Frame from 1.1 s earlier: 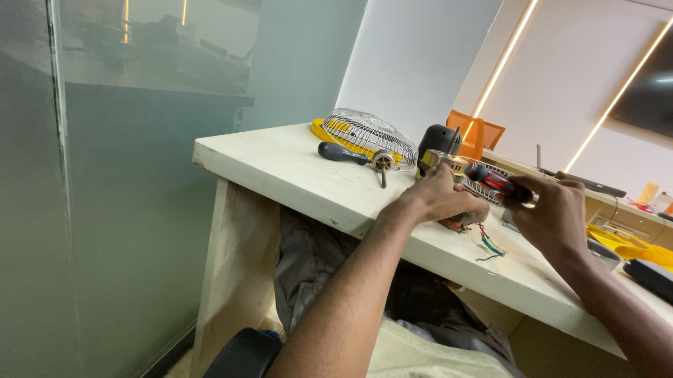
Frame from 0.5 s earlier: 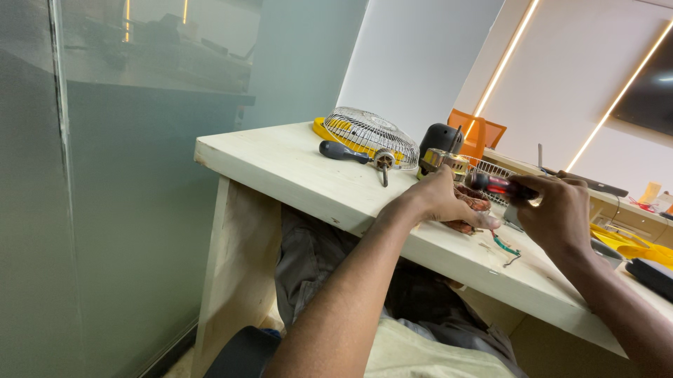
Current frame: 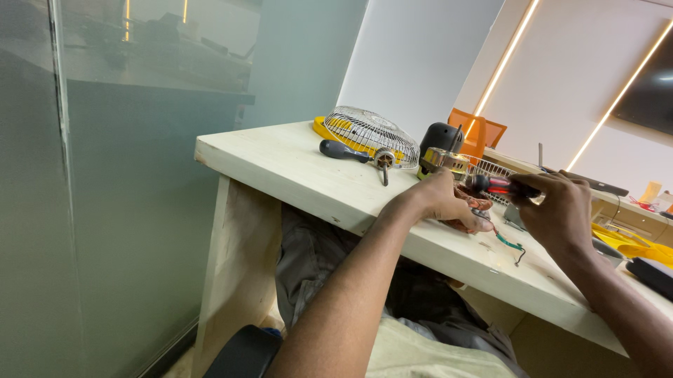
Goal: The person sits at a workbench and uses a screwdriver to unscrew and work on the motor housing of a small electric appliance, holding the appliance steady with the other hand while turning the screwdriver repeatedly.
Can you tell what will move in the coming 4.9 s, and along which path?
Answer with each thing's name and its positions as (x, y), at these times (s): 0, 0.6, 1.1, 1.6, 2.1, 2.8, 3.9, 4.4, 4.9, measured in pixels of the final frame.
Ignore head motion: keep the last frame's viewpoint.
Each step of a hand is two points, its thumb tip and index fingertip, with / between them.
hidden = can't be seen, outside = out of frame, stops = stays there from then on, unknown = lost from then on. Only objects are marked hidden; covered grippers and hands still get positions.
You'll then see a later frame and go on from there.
motor stator with copper windings: (465, 210) (462, 206) (460, 209) (467, 207) (473, 214) (476, 211) (476, 213) (481, 209) (482, 213)
left hand: (487, 234)/(477, 214) (471, 222)/(435, 167) (462, 217)/(425, 162) (477, 220)/(431, 158) (468, 221)/(451, 161) (482, 233)/(452, 166) (476, 231)/(459, 188) (482, 240)/(467, 206) (486, 239)/(480, 191)

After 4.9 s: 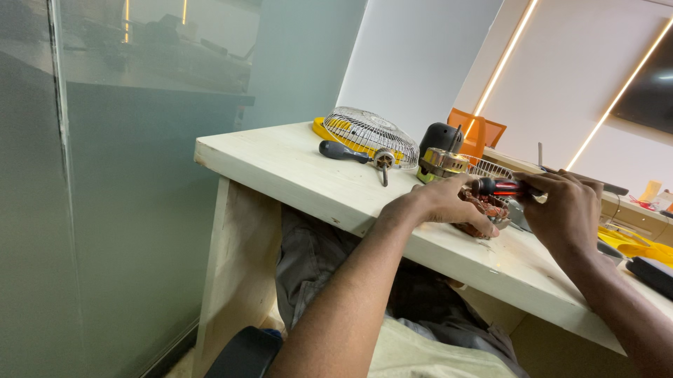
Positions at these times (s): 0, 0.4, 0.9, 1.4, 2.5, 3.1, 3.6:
motor stator with copper windings: (482, 213) (484, 216) (484, 216) (483, 216) (462, 205) stops
left hand: (486, 239)/(479, 191) (489, 241)/(464, 182) (488, 239)/(468, 183) (488, 242)/(467, 185) (479, 229)/(433, 158) stops
right hand: (517, 189)/(517, 181) (520, 190)/(514, 179) (526, 187)/(512, 174) (529, 188)/(515, 177) (531, 196)/(521, 176) (521, 195)/(523, 177) (516, 198)/(518, 182)

